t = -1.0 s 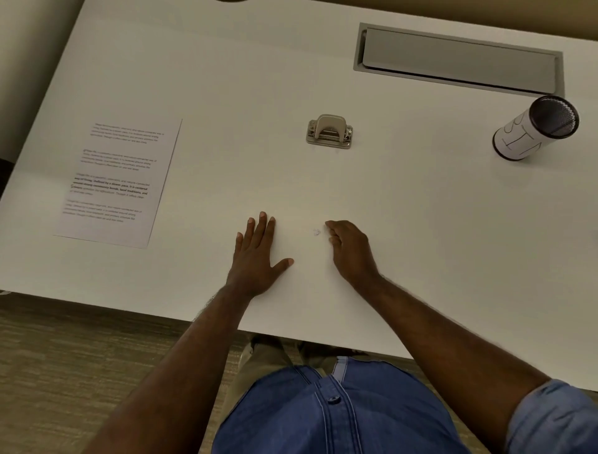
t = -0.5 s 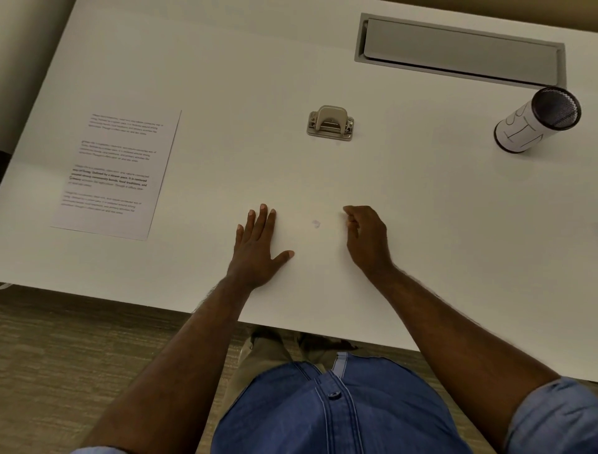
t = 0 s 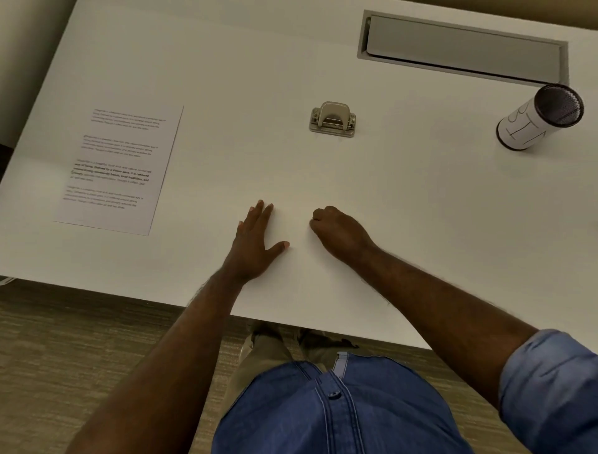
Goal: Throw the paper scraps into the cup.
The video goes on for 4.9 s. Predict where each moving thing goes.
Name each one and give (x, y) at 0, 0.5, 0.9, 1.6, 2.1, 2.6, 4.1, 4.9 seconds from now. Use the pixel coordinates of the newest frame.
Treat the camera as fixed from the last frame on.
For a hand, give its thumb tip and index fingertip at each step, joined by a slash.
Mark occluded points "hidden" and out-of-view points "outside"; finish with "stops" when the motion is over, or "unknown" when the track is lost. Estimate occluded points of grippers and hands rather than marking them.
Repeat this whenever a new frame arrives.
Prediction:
small bunch of white paper scraps: (325, 219) (333, 218) (338, 218) (356, 225) (356, 232) (375, 227) hidden hidden
left hand: (285, 241)/(265, 203) (278, 244)/(255, 206) (298, 239)/(296, 222) (323, 219)/(320, 218) (322, 216)/(316, 219) (300, 196)/(299, 207) (567, 91)/(580, 87) (341, 174)/(345, 170)
right hand: (330, 225)/(324, 229) (329, 222)/(320, 229) (338, 222)/(339, 217) (357, 228)/(359, 223) (357, 233)/(361, 228) (381, 228)/(385, 223) outside/(594, 85) (398, 204)/(401, 198)

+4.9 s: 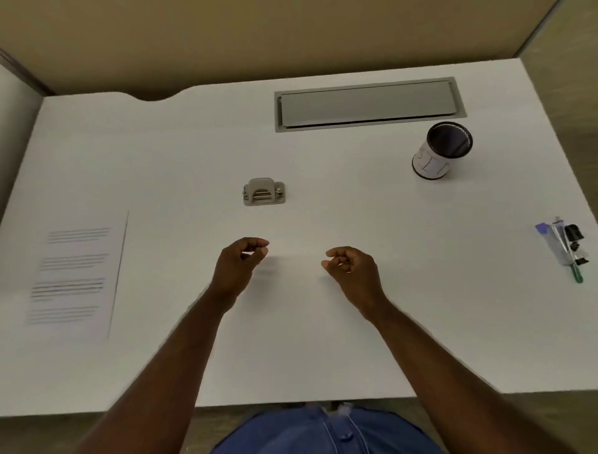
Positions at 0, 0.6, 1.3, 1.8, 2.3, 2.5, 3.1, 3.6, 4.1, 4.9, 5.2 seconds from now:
left hand: (265, 250)/(268, 245) (240, 317)/(226, 277) (238, 318)/(224, 280) (245, 301)/(246, 291) (256, 289)/(258, 289) (255, 288)/(259, 289) (233, 286)/(238, 288) (263, 292)/(262, 290) (258, 289)/(258, 290) (257, 260)/(260, 265) (340, 210)/(341, 216)
right hand: (324, 264)/(326, 258) (262, 296)/(267, 289) (275, 294)/(267, 296) (293, 285)/(288, 291) (294, 286)/(289, 293) (294, 285)/(290, 290) (299, 286)/(294, 286) (298, 285)/(293, 286) (299, 284)/(293, 286) (336, 269)/(332, 268) (407, 221)/(408, 223)

